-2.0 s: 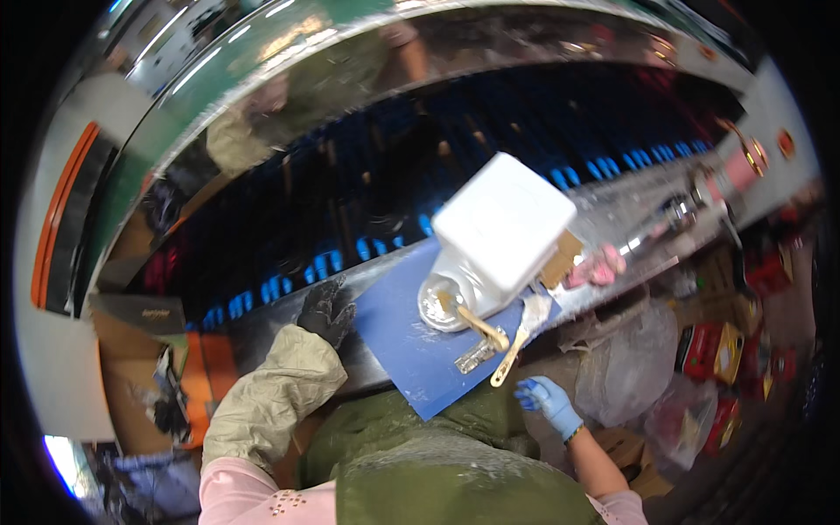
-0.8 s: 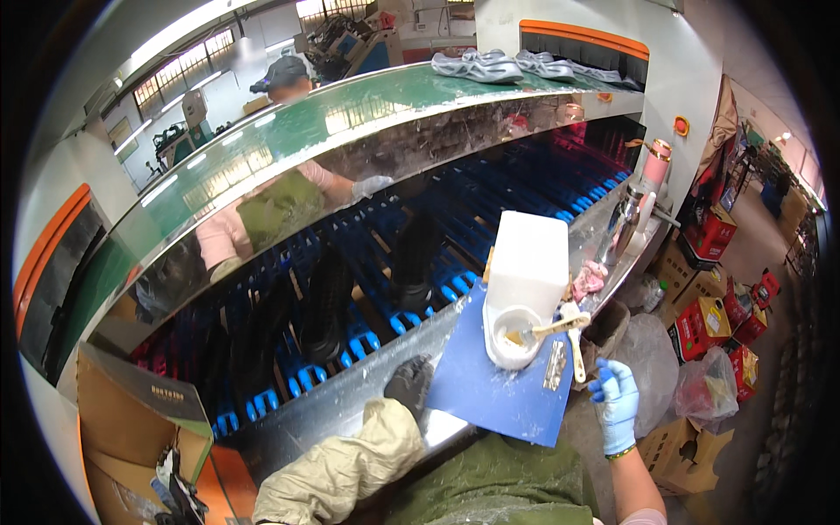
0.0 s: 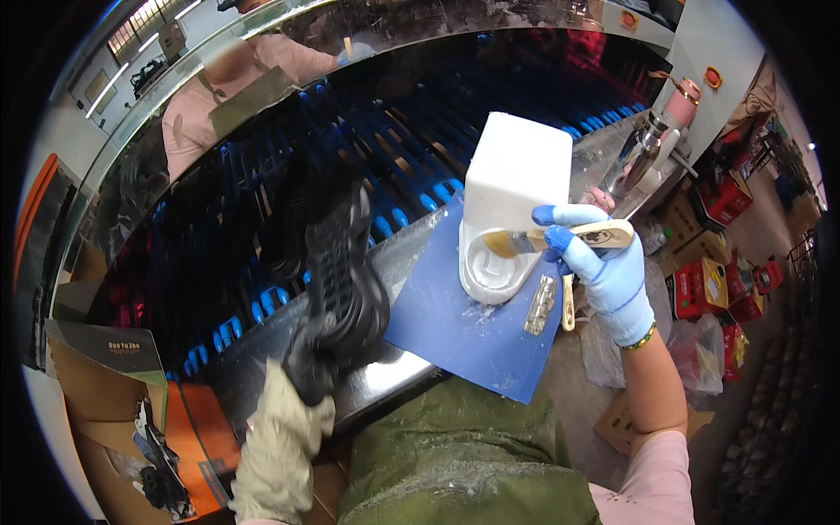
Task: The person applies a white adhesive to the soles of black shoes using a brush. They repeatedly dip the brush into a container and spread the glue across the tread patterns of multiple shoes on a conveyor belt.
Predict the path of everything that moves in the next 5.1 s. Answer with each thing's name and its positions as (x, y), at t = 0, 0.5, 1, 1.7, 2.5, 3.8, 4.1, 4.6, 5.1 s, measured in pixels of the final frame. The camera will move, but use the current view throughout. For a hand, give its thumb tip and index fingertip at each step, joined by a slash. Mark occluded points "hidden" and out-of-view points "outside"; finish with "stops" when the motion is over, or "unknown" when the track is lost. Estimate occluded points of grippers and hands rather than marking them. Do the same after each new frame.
wooden-handled glue brush: (558, 239) (569, 289) (562, 299) (402, 488) (401, 462) (467, 379) (451, 368) (532, 259) (427, 311)
black rubber shoe sole: (344, 273) (373, 395) (381, 391) (379, 395) (380, 383) (399, 366) (408, 360) (389, 382) (409, 386)
left hand: (336, 320)/(359, 295) (355, 425)/(401, 398) (342, 418)/(413, 411) (368, 424)/(391, 410) (353, 427)/(392, 405) (365, 404)/(420, 384) (399, 401)/(412, 387) (354, 387)/(413, 374) (390, 403)/(447, 394)
right hand: (552, 233)/(545, 219) (577, 282)/(575, 282) (586, 291)/(571, 290) (398, 498)/(394, 492) (400, 475)/(393, 468) (481, 366)/(471, 367) (443, 400)/(442, 392) (519, 256)/(517, 254) (432, 323)/(426, 316)

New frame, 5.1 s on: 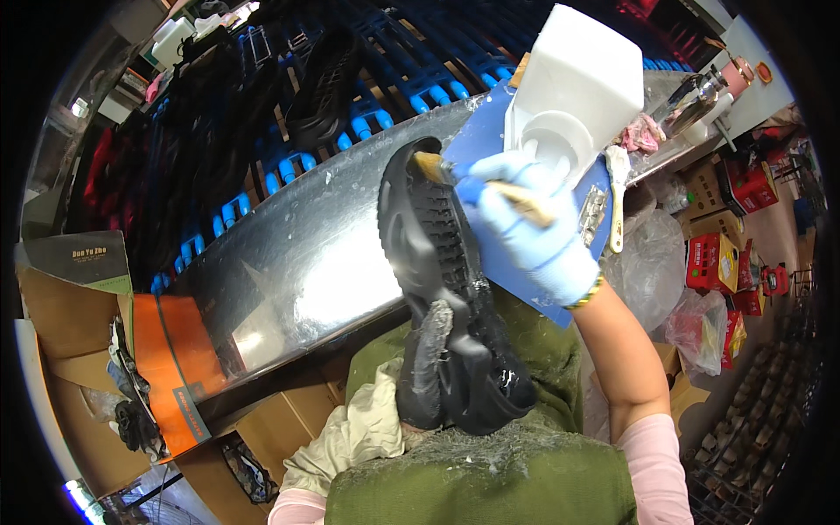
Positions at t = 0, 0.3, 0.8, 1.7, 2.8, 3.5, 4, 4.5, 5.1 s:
wooden-handled glue brush: (483, 186) (525, 274) (447, 219) (523, 217) (493, 282) (523, 320) (468, 78) (335, 227) (536, 158)
black rubber shoe sole: (444, 286) (431, 291) (402, 298) (394, 269) (345, 228) (368, 264) (416, 329) (429, 367) (364, 296)
left hand: (415, 308)/(486, 303) (423, 304)/(494, 303) (388, 304)/(456, 304) (365, 267)/(422, 258) (375, 259)/(405, 245) (344, 281)/(394, 257) (360, 321)/(424, 304) (349, 330)/(425, 314) (308, 338)/(394, 316)
right hand: (489, 202)/(480, 193) (507, 269)/(504, 261) (450, 218)/(436, 205) (506, 245)/(494, 248) (483, 283)/(475, 267) (565, 293)/(519, 301) (458, 122)/(443, 101) (364, 291)/(344, 282) (496, 256)/(496, 224)

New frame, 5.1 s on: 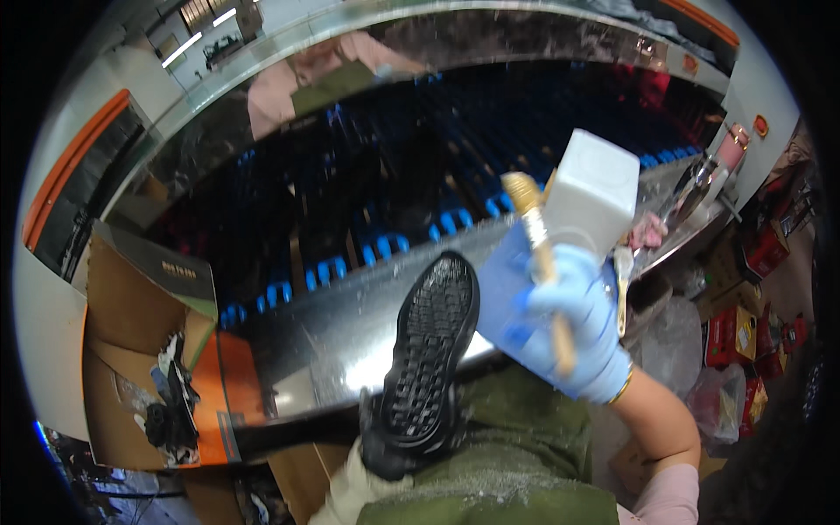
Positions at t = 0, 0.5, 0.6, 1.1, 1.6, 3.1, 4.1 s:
wooden-handled glue brush: (545, 266) (615, 146) (591, 134) (599, 134) (605, 180) (463, 298) (489, 372)
black rubber shoe sole: (429, 352) (502, 187) (497, 22) outside hidden hidden hidden
black rubber shoe sole: (411, 190) (411, 190) (411, 190) (411, 190) (426, 257) (437, 378) (442, 348)
left hand: (371, 385)/(441, 378) (368, 249)/(430, 232) (393, 136)/(449, 126) (420, 186)/(403, 170) (408, 290)/(406, 259) (408, 402)/(452, 398) (416, 377)/(458, 372)
right hand: (520, 326)/(520, 305) (606, 125)/(589, 124) (597, 125)/(584, 123) (606, 130)/(588, 125) (602, 171)/(596, 168) (440, 324)/(437, 322) (461, 386)/(457, 384)

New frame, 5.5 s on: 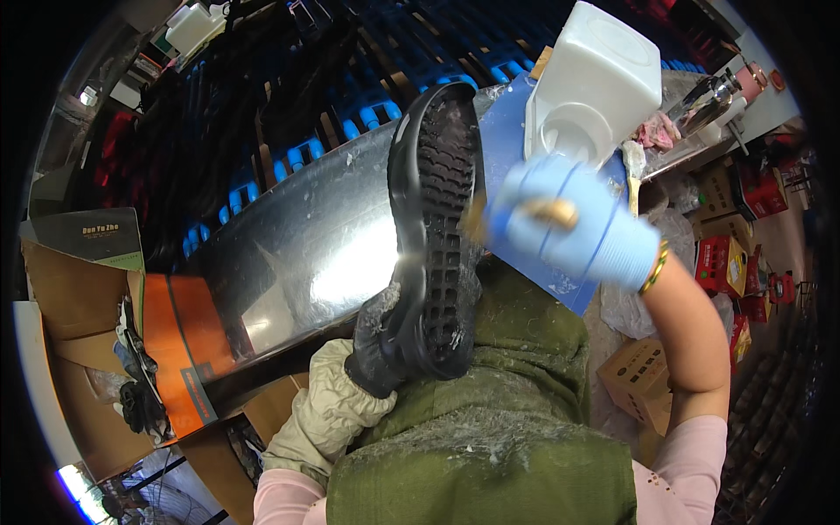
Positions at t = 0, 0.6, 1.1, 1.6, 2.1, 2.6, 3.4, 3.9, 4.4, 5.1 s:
wooden-handled glue brush: (518, 217) (599, 217) (524, 228) (455, 201) (467, 150) (549, 229) (557, 279) (512, 326) (397, 236) (649, 142)
black rubber shoe sole: (437, 230) (446, 261) (455, 280) (425, 291) (416, 282) (433, 227) (355, 189) (390, 229) (390, 284) (392, 312)
left hand: (401, 290)/(445, 268) (428, 286)/(477, 278) (445, 294)/(488, 292) (393, 280)/(466, 281) (388, 275)/(467, 278) (401, 271)/(457, 251) (363, 263)/(406, 220) (415, 262)/(447, 252) (369, 290)/(423, 271) (361, 315)/(438, 304)
right hand: (522, 218)/(516, 213) (609, 190)/(593, 195) (502, 214)/(505, 218) (455, 195)/(445, 184) (455, 152)/(453, 148) (536, 226)/(533, 228) (551, 264)/(550, 279) (503, 314)/(486, 305) (403, 310)/(394, 280) (584, 174)/(620, 164)

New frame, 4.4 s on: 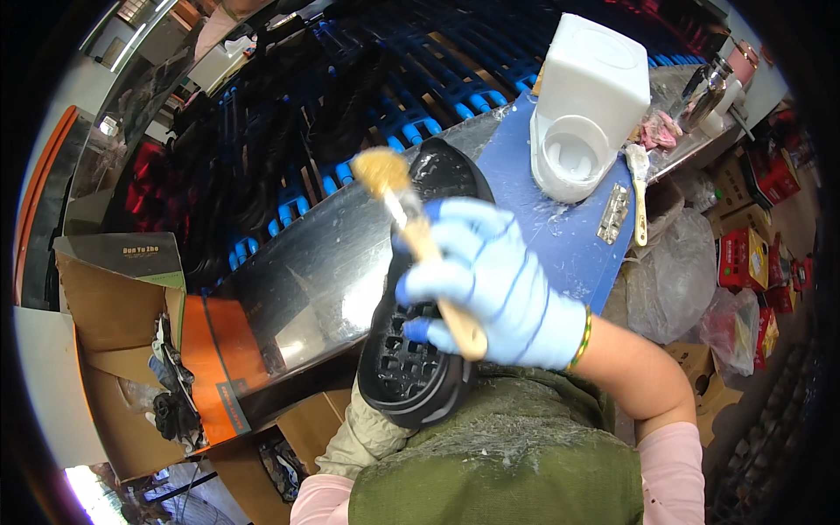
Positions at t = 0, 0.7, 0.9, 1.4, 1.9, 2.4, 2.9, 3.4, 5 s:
wooden-handled glue brush: (420, 247) (633, 142) (630, 167) (448, 375) (503, 302) (451, 299) (484, 249) (608, 143) (567, 13)
black rubber shoe sole: (417, 295) (405, 325) (387, 318) (405, 313) (403, 310) (400, 324) (408, 326) (340, 298) hidden
black rubber shoe sole: hidden (342, 114) (342, 114) (342, 114) (342, 114) (342, 114) (342, 114) (342, 114) (368, 57)
left hand: (398, 300)/(448, 283) (391, 324)/(463, 313) (368, 332)/(444, 319) (395, 337)/(448, 328) (407, 325)/(452, 310) (395, 328)/(429, 305) (397, 333)/(439, 317) (364, 326)/(405, 301) (367, 117)/(360, 110)
right hand: (428, 313)/(417, 284) (581, 180)/(608, 166) (604, 212)/(616, 192) (434, 360)/(429, 369) (544, 262)/(517, 281) (443, 350)/(441, 331) (460, 291)/(465, 279) (574, 180)/(593, 158) (591, 0)/(563, 14)

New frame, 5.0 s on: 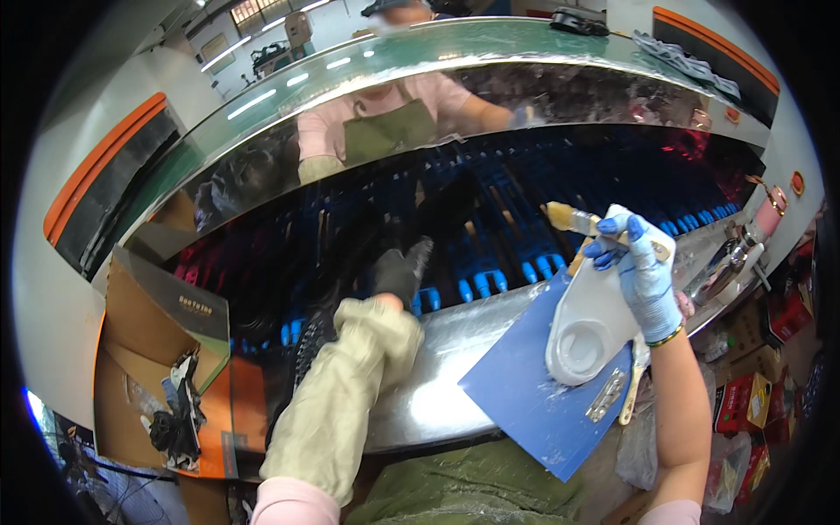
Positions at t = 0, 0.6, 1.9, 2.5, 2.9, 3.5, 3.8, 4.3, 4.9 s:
wooden-handled glue brush: (606, 230) (617, 311) (456, 462) (471, 449) (436, 486) (607, 369) (583, 409) (502, 483) (624, 367)
black rubber shoe sole: (430, 220) (440, 392) (433, 439) (439, 437) (435, 431) (461, 412) (466, 414) (477, 412) (465, 439)
left hand: (416, 273)/(411, 259) (378, 431)/(389, 404) (401, 457)/(445, 463) (408, 457)/(443, 460) (407, 449)/(439, 456) (398, 428)/(473, 431) (423, 428)/(483, 431) (455, 441)/(470, 434) (439, 436)/(485, 427)
right hand: (630, 220)/(604, 227) (621, 299)/(606, 301) (448, 454)/(446, 456) (450, 461)/(447, 459) (436, 478)/(435, 472) (612, 362)/(607, 360) (607, 392)/(589, 388) (494, 483)/(495, 477) (625, 357)/(615, 354)

